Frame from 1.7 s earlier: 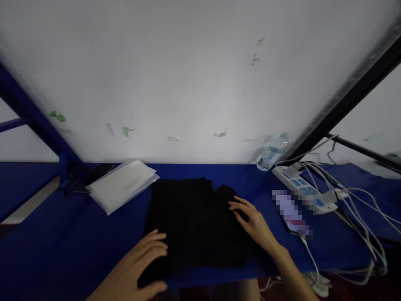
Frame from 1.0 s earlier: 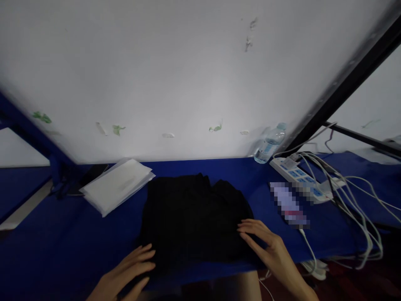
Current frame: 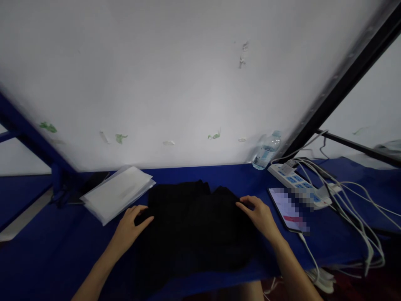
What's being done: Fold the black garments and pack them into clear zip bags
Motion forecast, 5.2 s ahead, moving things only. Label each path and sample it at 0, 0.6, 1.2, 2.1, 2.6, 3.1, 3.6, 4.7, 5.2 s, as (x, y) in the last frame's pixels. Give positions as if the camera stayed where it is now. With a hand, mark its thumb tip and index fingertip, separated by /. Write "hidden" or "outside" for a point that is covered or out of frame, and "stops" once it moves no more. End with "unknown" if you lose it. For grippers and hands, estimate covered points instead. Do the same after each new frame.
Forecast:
black garment: (195, 224) (200, 219) (185, 222) (175, 220) (175, 224) (184, 220) (179, 238) (187, 231) (177, 212)
clear zip bag: (117, 193) (117, 193) (117, 193) (117, 193) (117, 193) (116, 191) (179, 208) (180, 207) (172, 208)
left hand: (152, 215)/(150, 210) (151, 211)/(153, 207) (150, 212)/(154, 210) (158, 211)/(161, 222) (142, 208)/(143, 205) (127, 195)/(124, 198) (180, 234)/(182, 232) (174, 228)/(174, 234) (172, 227)/(179, 226)
right hand: (237, 201)/(239, 201) (240, 192)/(245, 187) (209, 202)/(214, 199) (155, 248)/(162, 224) (182, 212)/(187, 203) (174, 219)/(184, 207) (185, 239)/(182, 227) (198, 227)/(198, 215) (182, 217)/(181, 214)

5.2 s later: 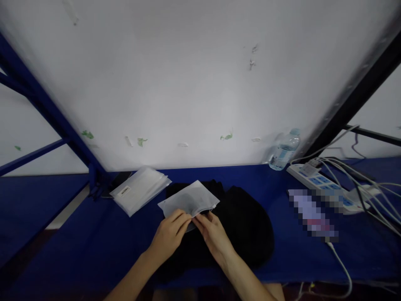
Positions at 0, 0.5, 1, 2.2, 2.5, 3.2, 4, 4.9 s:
black garment: (193, 207) (192, 203) (192, 208) (196, 208) (197, 211) (198, 211) (252, 172) (252, 172)
clear zip bag: (189, 203) (190, 203) (187, 208) (195, 208) (196, 210) (196, 212) (252, 173) (252, 173)
left hand: (189, 220)/(195, 220) (187, 228)/(192, 235) (201, 198)/(207, 196) (213, 180)/(212, 186) (214, 188)/(218, 181) (194, 210)/(194, 193) (172, 191)/(174, 183) (166, 205)/(168, 198)
right hand: (198, 212)/(197, 209) (210, 209)/(204, 211) (218, 197)/(216, 198) (190, 232)/(196, 239) (209, 201)/(210, 206) (211, 193)/(213, 197) (226, 175)/(223, 174) (230, 187)/(229, 184)

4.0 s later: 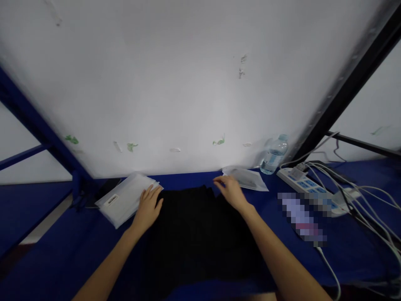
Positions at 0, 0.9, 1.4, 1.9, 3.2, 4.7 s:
black garment: (191, 230) (191, 234) (197, 243) (197, 243) (206, 223) (185, 227)
left hand: (163, 200)/(166, 191) (157, 215)/(159, 208) outside/(172, 273) (144, 259)/(148, 259) (162, 213)/(166, 217) (169, 208)/(174, 213)
right hand: (219, 182)/(216, 181) (223, 194)/(222, 190) (240, 230)/(232, 222) (245, 241)/(239, 239) (242, 197)/(247, 199) (169, 240)/(177, 216)

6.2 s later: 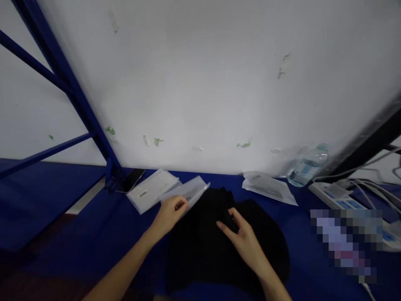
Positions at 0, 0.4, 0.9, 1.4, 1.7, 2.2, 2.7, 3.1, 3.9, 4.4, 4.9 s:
black garment: (216, 228) (217, 244) (208, 230) (212, 229) (218, 232) (210, 222) (205, 217) stops
clear zip bag: (186, 195) (200, 211) (202, 211) (200, 214) (199, 212) (204, 215) stops
left hand: (187, 203)/(187, 207) (210, 230)/(209, 233) (201, 217)/(202, 224) (199, 233)/(202, 235) (200, 228)/(202, 235) (205, 230)/(207, 237) (205, 218)/(214, 209) (210, 231)/(220, 219) (222, 222)/(227, 223) (194, 234)/(195, 227) (197, 229)/(205, 213)
right hand: (220, 221)/(226, 224) (218, 240)/(218, 233) (219, 234)/(211, 222) (218, 215)/(215, 214) (227, 230)/(221, 226) (207, 229)/(210, 233) (215, 228)/(211, 234) (236, 210)/(233, 212) (233, 207)/(236, 216) (233, 203)/(237, 216) (210, 203)/(217, 208)

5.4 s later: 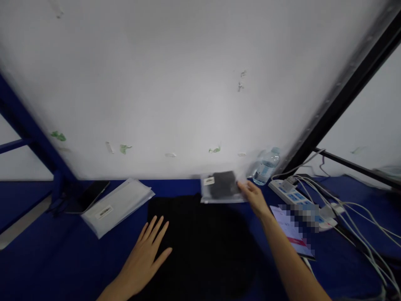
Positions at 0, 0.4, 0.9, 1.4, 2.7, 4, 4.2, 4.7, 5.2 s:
black garment: (223, 186) (237, 183) stops
black garment: hidden hidden hidden (178, 238) (189, 255) (192, 242) (195, 239) (178, 240) (178, 241)
clear zip bag: (223, 187) (237, 184) stops
left hand: (168, 247)/(170, 221) (168, 248)/(170, 221) (157, 227)/(162, 212) (152, 204)/(154, 205) (162, 258)/(174, 237) (153, 224)/(148, 225) (155, 218)/(154, 217) (154, 219)/(157, 224) (153, 220)/(154, 225)
right hand: (238, 182)/(234, 182) (230, 184)/(232, 175) (220, 183)/(223, 174) (200, 198)/(196, 197) (228, 228)/(223, 230) (233, 219)/(236, 221) (238, 212)/(239, 214) (202, 212)/(203, 214) (202, 221)/(208, 222)

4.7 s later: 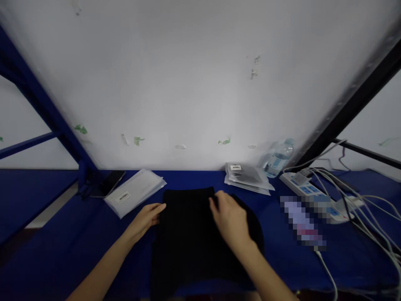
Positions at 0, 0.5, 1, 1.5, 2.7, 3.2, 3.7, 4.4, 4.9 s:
black garment: (190, 222) (190, 224) (191, 218) (182, 222) (186, 221) (222, 249) (197, 235) (197, 225) (202, 223)
clear zip bag: (134, 192) (134, 192) (134, 192) (134, 192) (133, 190) (182, 216) (183, 216) (185, 212) (186, 209)
left hand: (167, 204)/(170, 209) (167, 204)/(168, 209) (169, 206)/(167, 211) (166, 202)/(173, 208) (142, 199)/(140, 204) (190, 230)/(189, 234) (189, 230)/(191, 230) (189, 232)/(193, 234) (188, 228)/(191, 232)
right hand: (212, 198)/(212, 201) (212, 208)/(218, 209) (217, 201)/(220, 199) (164, 259)/(166, 228) (179, 217)/(184, 213) (222, 252)/(215, 232) (199, 228)/(195, 223) (198, 221)/(195, 221) (194, 231)/(197, 235)

